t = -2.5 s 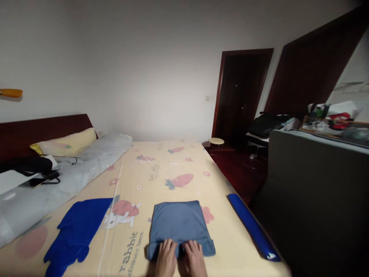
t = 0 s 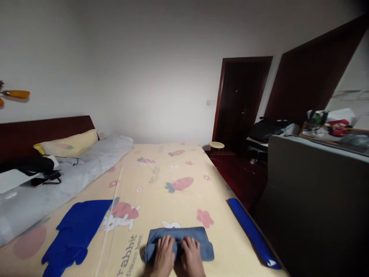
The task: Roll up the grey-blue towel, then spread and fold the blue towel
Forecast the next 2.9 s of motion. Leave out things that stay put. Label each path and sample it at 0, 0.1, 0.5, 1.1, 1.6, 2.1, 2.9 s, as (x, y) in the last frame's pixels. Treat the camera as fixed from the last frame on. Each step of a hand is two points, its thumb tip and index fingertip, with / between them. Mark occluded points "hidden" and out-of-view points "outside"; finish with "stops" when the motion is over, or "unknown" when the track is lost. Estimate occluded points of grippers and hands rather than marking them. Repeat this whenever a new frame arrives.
grey-blue towel: (179, 242) (179, 242) (178, 246) (179, 243) (178, 235) (178, 231) (176, 246)
left hand: (167, 252)/(173, 241) (171, 254)/(176, 242) (152, 255)/(158, 245) (171, 261)/(175, 245) (158, 239)/(163, 230) (160, 232)/(163, 226) (154, 246)/(157, 236)
right hand: (187, 256)/(179, 244) (182, 257)/(176, 245) (202, 251)/(198, 241) (189, 257)/(185, 246) (198, 234)/(192, 232) (197, 234)/(191, 223) (201, 241)/(195, 237)

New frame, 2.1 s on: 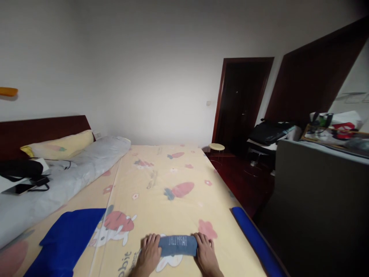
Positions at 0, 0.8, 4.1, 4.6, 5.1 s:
grey-blue towel: (178, 245) (176, 264) hidden (245, 243) (245, 243)
blue towel with white tag: (70, 235) (70, 235) (70, 235) (68, 240) (113, 222)
left hand: (157, 247)/(161, 239) (151, 265)/(154, 251) (57, 276)/(57, 271) (51, 245)/(48, 248) (127, 212)/(127, 208)
right hand: (199, 250)/(192, 236) (203, 259)/(197, 253) unknown

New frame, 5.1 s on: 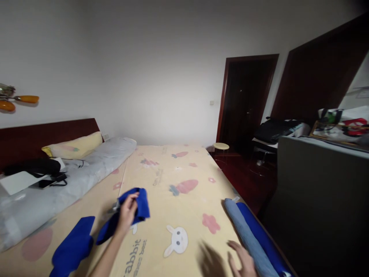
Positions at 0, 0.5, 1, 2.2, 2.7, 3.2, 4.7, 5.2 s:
blue towel with white tag: (126, 211) (172, 241) (171, 244) (177, 247) (181, 246) (175, 236) (172, 242) (172, 244)
left hand: (137, 202)/(137, 199) (200, 264)/(193, 264) (199, 272)/(192, 274) (116, 253)/(116, 257) (136, 235)/(137, 232) unknown
right hand: (220, 252)/(219, 245) (194, 263)/(198, 261) (198, 264)/(197, 263) (234, 251)/(235, 257) (225, 235)/(224, 236) (224, 203)/(224, 207) outside/(236, 268) (193, 265)/(188, 246)

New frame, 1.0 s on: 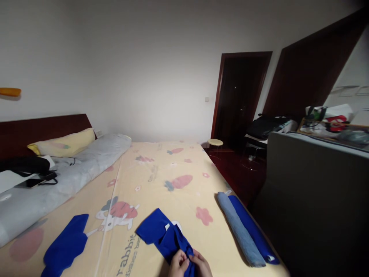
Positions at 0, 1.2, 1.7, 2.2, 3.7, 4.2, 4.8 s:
blue towel with white tag: (166, 237) (171, 239) (176, 238) (170, 229) (167, 235) stops
left hand: (192, 261)/(186, 263) (111, 249)/(111, 253) (131, 230)/(132, 227) unknown
right hand: (191, 254)/(190, 253) (224, 240)/(226, 245) (217, 226)/(217, 226) (216, 196)/(217, 200) (232, 265)/(226, 255) (186, 255)/(182, 238) (193, 250)/(191, 234)

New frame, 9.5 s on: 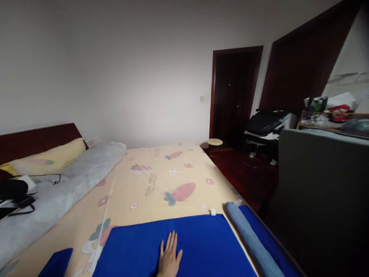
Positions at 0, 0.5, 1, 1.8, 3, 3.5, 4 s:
blue towel with white tag: (172, 250) (172, 251) (169, 245) (171, 224) (164, 225) (163, 223) (164, 209)
left hand: (178, 250)/(176, 233) (170, 222)/(172, 219) (157, 196)/(155, 202) (117, 194)/(122, 188) (116, 201)/(117, 195) (114, 198)/(114, 199) (130, 177)/(130, 180)

